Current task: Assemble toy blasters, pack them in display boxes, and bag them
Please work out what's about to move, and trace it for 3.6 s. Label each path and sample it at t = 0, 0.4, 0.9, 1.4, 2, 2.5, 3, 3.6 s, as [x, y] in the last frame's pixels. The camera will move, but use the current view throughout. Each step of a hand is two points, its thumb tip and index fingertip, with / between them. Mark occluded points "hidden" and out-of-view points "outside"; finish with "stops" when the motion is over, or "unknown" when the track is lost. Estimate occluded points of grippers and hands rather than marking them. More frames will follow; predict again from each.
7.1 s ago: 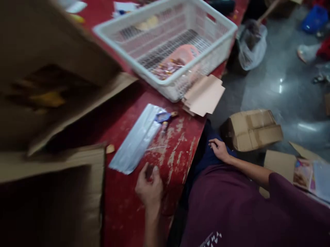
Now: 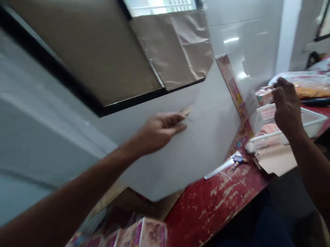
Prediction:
printed display box with white interior: [199, 141] [263, 191] [236, 176] [259, 189] [238, 191] [219, 198] [218, 193] [219, 205]
left hand: [188, 123]/[188, 124] [274, 184]/[268, 180] [237, 160]/[235, 162] [242, 182]/[238, 185] [221, 164]/[225, 166] [190, 188]/[190, 183] [188, 183]/[190, 183] [196, 200]/[196, 189]
right hand: [276, 88]/[275, 78] [287, 127]/[289, 120] [287, 129]/[279, 128] [272, 168]/[271, 175] [231, 172]/[241, 182] [217, 187]/[211, 184] unknown

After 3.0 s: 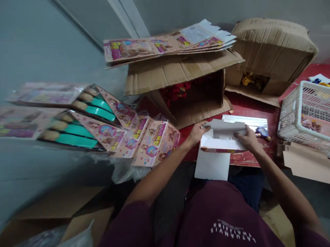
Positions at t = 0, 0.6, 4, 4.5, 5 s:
printed display box with white interior: [222, 143] [216, 149] hidden [245, 109] [245, 109]
brown cardboard insert: hidden hidden hidden [289, 154] [239, 146]
left hand: [213, 127]/[213, 126] [210, 142]/[213, 133] [204, 156]/[207, 153] [228, 152]/[227, 149] [237, 150]/[234, 146]

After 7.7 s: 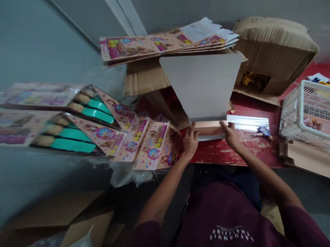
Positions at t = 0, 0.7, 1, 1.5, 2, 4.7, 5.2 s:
printed display box with white interior: [202, 93] [202, 93] [202, 93] [202, 93] [226, 106] [262, 90] [262, 90]
brown cardboard insert: [209, 128] [213, 137] [219, 139] [217, 140] [217, 141] [241, 130] [241, 130]
red toy blaster body: hidden hidden hidden hidden hidden [198, 107] [201, 115]
red toy blaster body: hidden hidden hidden hidden hidden [191, 106] [192, 114]
left hand: [199, 131]/[195, 122] [204, 140]/[200, 136] [215, 140]/[214, 133] [214, 142]/[215, 136] [215, 150]/[214, 140] [199, 112]/[195, 104] [200, 122]/[199, 115]
right hand: [227, 130]/[221, 122] [226, 131]/[224, 130] [230, 133]/[228, 134] [219, 143]/[219, 136] [225, 148]/[224, 142] unknown

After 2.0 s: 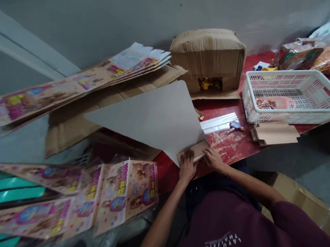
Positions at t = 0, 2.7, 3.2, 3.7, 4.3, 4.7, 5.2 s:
printed display box with white interior: [165, 123] [212, 91] stops
brown cardboard insert: [195, 152] [214, 132] stops
red toy blaster body: hidden [164, 125] [170, 132] [181, 141] [213, 165] [209, 170] [211, 181]
red toy blaster body: hidden [157, 127] [160, 135] [169, 142] [184, 153] stops
small candy tube with yellow cap: hidden hidden hidden [247, 133] [230, 156] [225, 163] [227, 177]
left hand: [197, 161]/[193, 151] [167, 130]/[160, 124] [171, 140]/[168, 133] unknown

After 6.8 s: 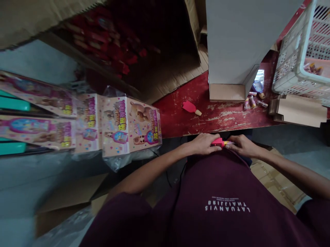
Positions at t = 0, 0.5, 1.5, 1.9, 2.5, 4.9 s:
red toy blaster body: [218, 143] [188, 121] stops
red toy blaster body: [189, 107] [188, 107] [218, 134] [222, 147] [222, 150] [206, 126]
small candy tube with yellow cap: [230, 144] [199, 119] stops
small candy tube with yellow cap: hidden [249, 103] [230, 131] [231, 144] [231, 147] [218, 121]
left hand: [220, 148]/[217, 143] [193, 115]/[187, 114] [227, 143]/[225, 131] [226, 154]/[223, 144] [224, 153]/[225, 139] unknown
right hand: [225, 145]/[226, 146] [244, 105]/[251, 103] [230, 136]/[226, 129] [233, 148]/[227, 143] [228, 146]/[232, 151] [255, 107]/[257, 105]

